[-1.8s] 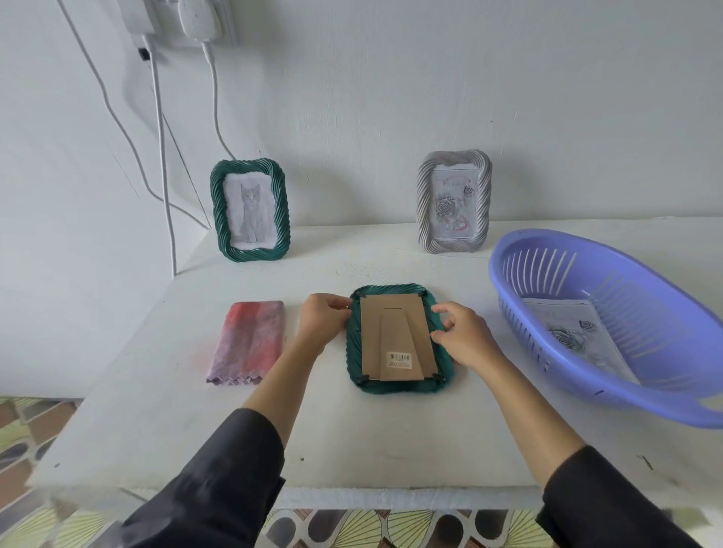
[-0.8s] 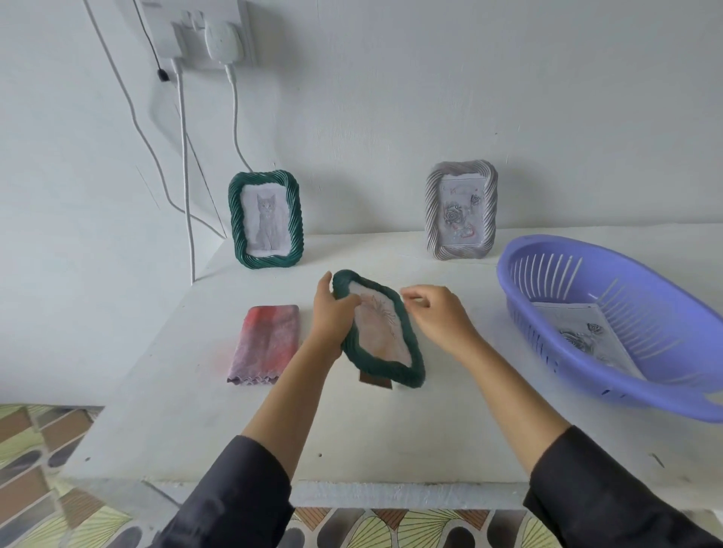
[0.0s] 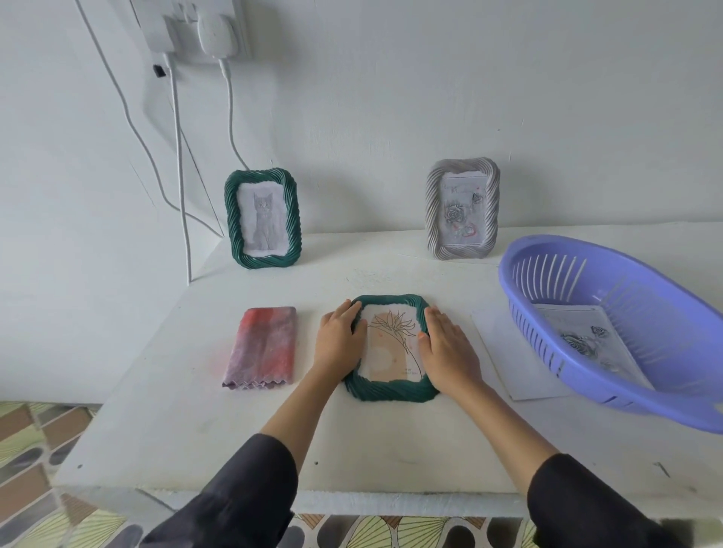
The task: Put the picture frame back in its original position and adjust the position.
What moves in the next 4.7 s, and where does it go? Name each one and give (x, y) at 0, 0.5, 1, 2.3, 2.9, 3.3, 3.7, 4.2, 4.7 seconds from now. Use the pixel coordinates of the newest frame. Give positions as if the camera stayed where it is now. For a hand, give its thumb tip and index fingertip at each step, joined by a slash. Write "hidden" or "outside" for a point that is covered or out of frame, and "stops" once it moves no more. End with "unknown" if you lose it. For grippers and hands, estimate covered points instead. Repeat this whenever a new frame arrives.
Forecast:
pink and red cloth: (262, 347) (277, 354) (377, 311) (409, 348) (425, 345) (398, 337) (416, 304) (430, 308) (400, 304)
left hand: (361, 317)/(355, 295) (294, 336)/(246, 311) (391, 247)/(376, 269) (354, 317)/(358, 298) (354, 317)/(358, 297) (350, 319)/(354, 298) (351, 317)/(356, 297) (350, 309)/(355, 294) (411, 306)/(394, 268)
right hand: (423, 331)/(429, 303) (423, 331)/(427, 304) (359, 305)/(366, 293) (415, 357)/(381, 344) (440, 352)/(406, 346) (397, 349)/(365, 340) (421, 314)/(389, 300) (451, 311)/(426, 290) (427, 282)/(387, 297)

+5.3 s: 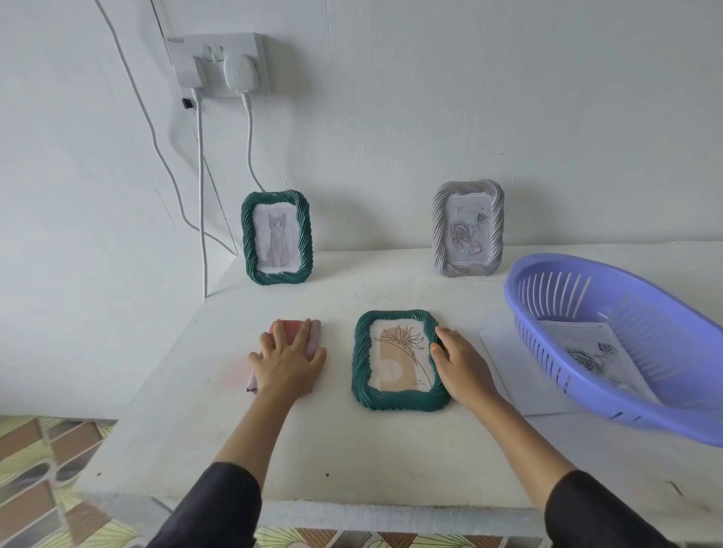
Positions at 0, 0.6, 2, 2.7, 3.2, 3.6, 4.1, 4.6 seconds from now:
green picture frame with flower drawing: (400, 359) (406, 359) (366, 222) (368, 226) stops
left hand: (320, 344)/(306, 317) (361, 348)/(354, 351) (345, 238)/(342, 229) (349, 254)/(340, 234) (350, 256)/(341, 234) (351, 257)/(341, 234) (350, 259)/(340, 236) (350, 238)/(332, 221)
right hand: (435, 343)/(437, 323) (431, 352)/(448, 369) (388, 234)/(392, 230) (391, 254)/(392, 238) (393, 256)/(396, 237) (393, 256)/(396, 238) (392, 257)/(397, 240) (402, 253)/(425, 239)

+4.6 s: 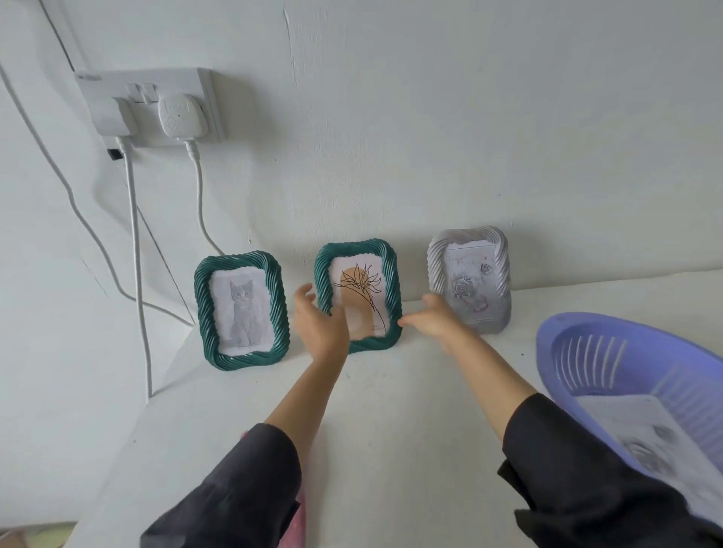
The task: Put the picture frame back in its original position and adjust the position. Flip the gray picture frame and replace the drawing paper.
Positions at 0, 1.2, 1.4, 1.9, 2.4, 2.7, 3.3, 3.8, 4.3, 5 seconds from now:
gray picture frame: (470, 280) (467, 286) (465, 280) (426, 318) (477, 450) (451, 488) (429, 485) (423, 480) (425, 486) (429, 483)
brown cardboard backing board: hidden hidden hidden hidden (494, 469) (459, 499) (429, 489) (425, 481) (425, 486) (429, 487)
drawing paper with rose sketch and red marks: (471, 280) (474, 285) (472, 280) (434, 323) hidden hidden hidden hidden hidden hidden
left hand: (334, 306)/(309, 286) (426, 308)/(430, 269) (423, 302)/(426, 262) (376, 330)/(376, 297) (401, 387)/(401, 384) (391, 395)/(413, 403) (368, 455)/(376, 445) (374, 419)/(379, 411) (382, 414)/(380, 413) (370, 444)/(377, 436)
right hand: (398, 320)/(421, 297) (514, 294)/(518, 278) (511, 286)/(517, 269) (481, 317)/(488, 293) (449, 393)/(460, 377) (398, 441)/(401, 435) (444, 492)/(433, 451) (457, 416)/(444, 409) (453, 412)/(453, 416) (469, 454)/(457, 446)

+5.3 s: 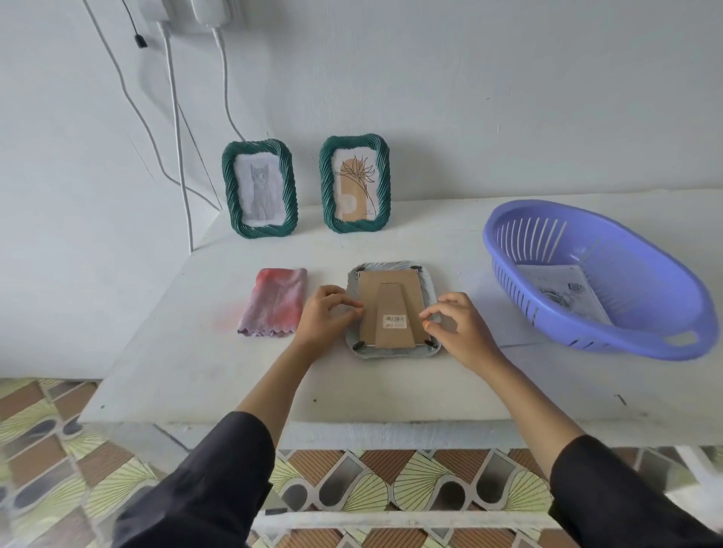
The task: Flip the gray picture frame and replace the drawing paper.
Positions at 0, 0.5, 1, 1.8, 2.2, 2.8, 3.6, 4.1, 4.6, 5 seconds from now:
brown cardboard backing board: (391, 308) (394, 308) (397, 308) (398, 306) (399, 305) (402, 298) (342, 281) (326, 299) (331, 302) (333, 303)
left hand: (359, 310)/(363, 307) (369, 359)/(371, 340) (374, 352)/(377, 344) (370, 299)/(364, 293) (375, 299)/(367, 294) (378, 291)/(372, 277) (312, 273)/(319, 259) (296, 286)/(304, 276) (305, 290)/(318, 287) (331, 282)/(337, 280)
right hand: (425, 325)/(420, 320) (420, 366)/(422, 342) (423, 362)/(428, 349) (429, 305)/(429, 289) (431, 302)/(429, 286) (432, 300)/(428, 285) (426, 304)/(422, 288) stops

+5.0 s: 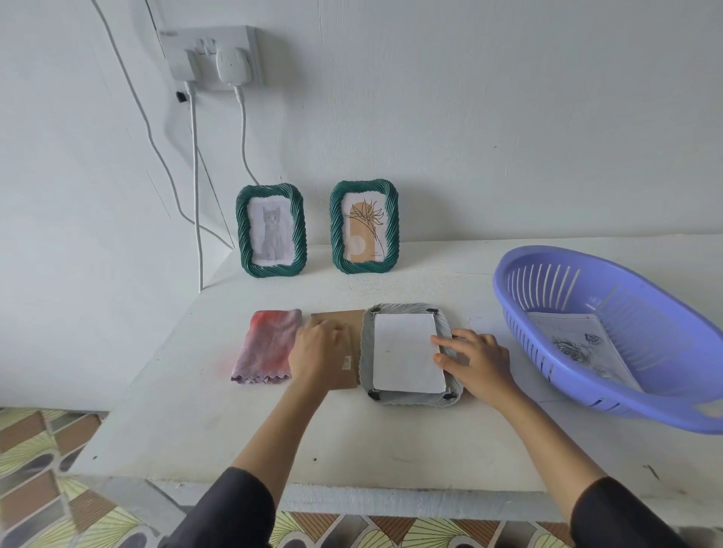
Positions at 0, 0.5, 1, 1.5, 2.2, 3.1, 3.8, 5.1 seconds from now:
drawing paper with rose sketch and red marks: (408, 353) (406, 353) (454, 327) (509, 348) (504, 377) (504, 377) (504, 377) hidden
drawing paper with rose sketch: (581, 349) (581, 349) (581, 349) (581, 349) (577, 349) (610, 322) (428, 327) (408, 350)
purple plastic basket: (616, 336) (616, 336) (625, 331) (637, 325) (612, 333) (603, 332) (620, 335) (620, 335)
left hand: (337, 328)/(343, 325) (387, 346)/(369, 335) (430, 329)/(425, 327) (501, 353)/(486, 340) (510, 282)/(499, 266) (534, 282)/(503, 259) (396, 319)/(402, 322) (376, 346)/(371, 328)
right hand: (434, 354)/(429, 335) (434, 352)/(430, 333) (530, 332)/(520, 297) (547, 309)/(537, 273) (582, 350)/(608, 341) (643, 308)/(641, 314) (447, 311)/(451, 290) (430, 343)/(431, 326)

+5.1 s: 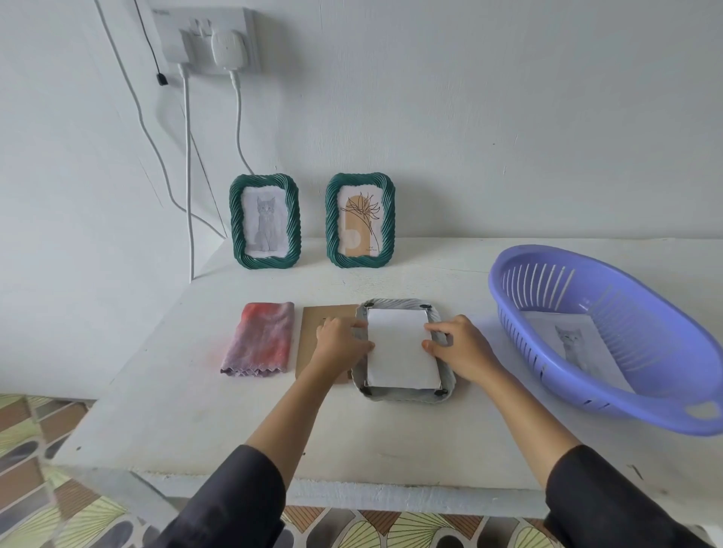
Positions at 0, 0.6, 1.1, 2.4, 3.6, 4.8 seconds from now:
brown cardboard backing board: (316, 340) (329, 344) (328, 346) (410, 344) (404, 348) (401, 350)
left hand: (369, 341)/(364, 324) (338, 341)/(311, 320) (335, 345)/(310, 316) (418, 337)/(389, 312) (397, 336)/(369, 339) (385, 332)/(358, 340)
right hand: (422, 340)/(424, 322) (421, 343)/(422, 323) (421, 343)/(420, 323) (433, 337)/(433, 326) (427, 338)/(430, 323) (436, 328)/(434, 328)

